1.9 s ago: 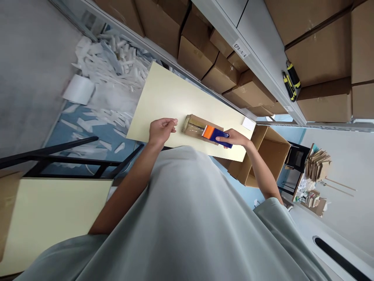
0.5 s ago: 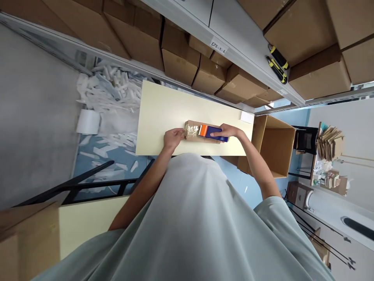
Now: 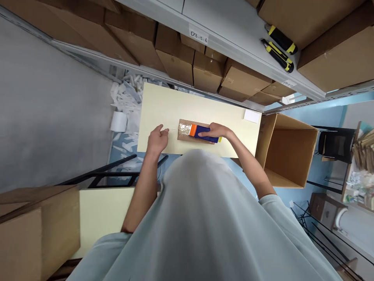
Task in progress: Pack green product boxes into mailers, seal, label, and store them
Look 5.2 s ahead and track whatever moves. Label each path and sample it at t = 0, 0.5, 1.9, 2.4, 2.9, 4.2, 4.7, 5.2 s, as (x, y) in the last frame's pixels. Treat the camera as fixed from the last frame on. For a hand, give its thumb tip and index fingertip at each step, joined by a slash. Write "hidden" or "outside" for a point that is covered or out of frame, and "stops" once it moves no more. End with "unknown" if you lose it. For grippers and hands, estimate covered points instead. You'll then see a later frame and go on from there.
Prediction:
small brown cardboard mailer box: (194, 132) (194, 132) hidden (196, 133) (206, 130) (197, 132) (196, 133) (202, 121)
orange and blue tape dispenser: (205, 133) (202, 133) (238, 140) (227, 136) (232, 128) (231, 31) stops
left hand: (167, 130)/(163, 124) (174, 124)/(175, 126) unknown
right hand: (195, 139)/(208, 138) (197, 137)/(207, 136) (234, 145)/(242, 146) (223, 140)/(225, 141) (234, 132)/(238, 128) (209, 136)/(215, 127) (211, 129)/(213, 128) (216, 139)/(218, 128)

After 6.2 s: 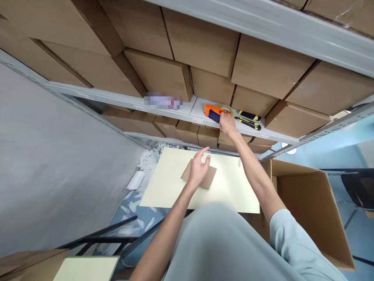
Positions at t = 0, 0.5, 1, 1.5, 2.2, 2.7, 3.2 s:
orange and blue tape dispenser: (218, 114) (216, 162) (209, 171) (206, 180) (223, 185) (229, 200) (224, 206)
left hand: (207, 156)/(209, 149) (209, 174)/(209, 170) (187, 181)/(191, 176) (174, 181)/(177, 176) (214, 180)/(217, 177) (219, 199)/(219, 196) (210, 211)/(211, 210)
right hand: (219, 123)/(219, 116) (211, 172)/(212, 166) (194, 178)/(193, 175) (188, 188)/(193, 187) (219, 196)/(220, 188) (230, 211)/(234, 207) (225, 218)/(229, 212)

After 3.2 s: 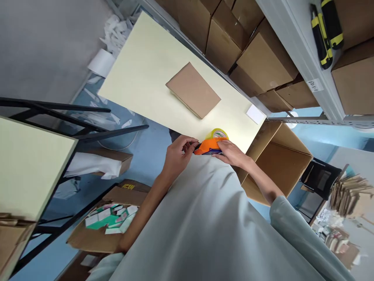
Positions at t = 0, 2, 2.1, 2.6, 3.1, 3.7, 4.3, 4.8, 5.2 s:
small brown cardboard mailer box: (193, 91) (202, 85) (205, 88) (205, 88) (209, 96) (190, 106) (192, 106) (193, 102) (189, 102)
orange and blue tape dispenser: (212, 144) (218, 133) (212, 132) (206, 135) (236, 141) (208, 135) (224, 146) (221, 136) (218, 139)
left hand: (196, 143)/(197, 143) (206, 100)/(191, 84) (206, 99)/(191, 80) (218, 102)/(201, 80) (215, 112)/(207, 87) (210, 118)/(203, 92) (215, 116)/(210, 99) (197, 126)/(205, 119) (207, 115)/(199, 99)
right hand: (210, 157)/(215, 153) (214, 139)/(217, 137) (209, 139)/(211, 136) (203, 141)/(205, 137) (232, 148)/(234, 145) (211, 142)/(208, 137) (224, 152)/(223, 149) (223, 142)/(221, 137) (220, 146)/(217, 140)

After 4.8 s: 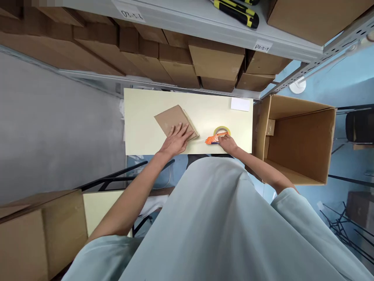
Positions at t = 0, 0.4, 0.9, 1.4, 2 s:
small brown cardboard mailer box: (176, 124) (175, 126) (180, 129) (180, 129) (173, 131)
orange and blue tape dispenser: (219, 137) (218, 141) (233, 131) (211, 120) (207, 98)
left hand: (189, 141)/(194, 131) (194, 128)/(182, 119) (195, 139)/(189, 126) (198, 138)/(189, 125) (190, 122)/(183, 109)
right hand: (223, 142)/(220, 138) (222, 146)/(219, 142) (233, 136)/(233, 133) (208, 127)/(212, 122) (200, 102)/(211, 97)

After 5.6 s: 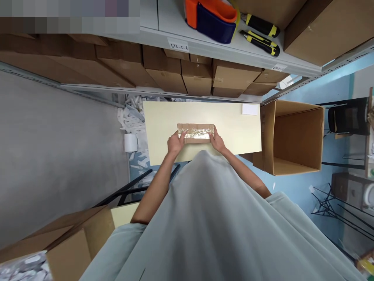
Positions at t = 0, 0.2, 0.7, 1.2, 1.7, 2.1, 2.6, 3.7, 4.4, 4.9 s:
small brown cardboard mailer box: (196, 133) (195, 134) (191, 113) (192, 104) (201, 127) stops
white adhesive label: (250, 109) (250, 109) (250, 109) (250, 109) (250, 109) (250, 109) (250, 109) (248, 108) (239, 108) (240, 109)
left hand: (186, 131)/(183, 133) (184, 135)/(179, 132) (178, 114)/(176, 112) (179, 108)/(177, 103) (188, 139)/(188, 134) (194, 143)/(183, 129) (230, 127)/(225, 114) (243, 118)/(236, 113) (233, 104)/(231, 109) (235, 106)/(233, 109)
right hand: (208, 132)/(214, 126) (211, 135)/(214, 129) (205, 114)/(204, 112) (210, 107)/(208, 101) (217, 138)/(215, 132) (223, 144)/(225, 138) (251, 123)/(251, 120) (252, 113)/(250, 114) (243, 116)/(241, 106) (241, 116)/(237, 106)

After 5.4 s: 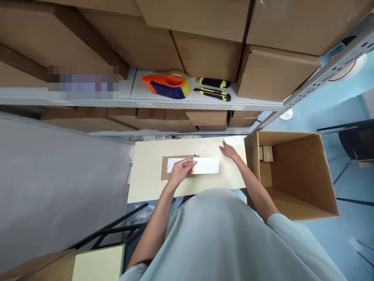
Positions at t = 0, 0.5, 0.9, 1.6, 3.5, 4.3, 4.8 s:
white adhesive label: (205, 165) (161, 184) (131, 178) (146, 194) (138, 187) (156, 179) (177, 173)
left hand: (196, 162)/(194, 163) (158, 168)/(164, 171) (120, 199)/(132, 197) (141, 195)/(145, 195) (96, 159)/(99, 156) (151, 186)/(156, 184) (172, 180)/(172, 182)
right hand: (218, 147)/(221, 144) (160, 191)/(174, 193) (125, 186)/(143, 189) (150, 185)/(160, 180) (147, 190)/(152, 193) (154, 197)/(155, 199) (185, 175)/(187, 176)

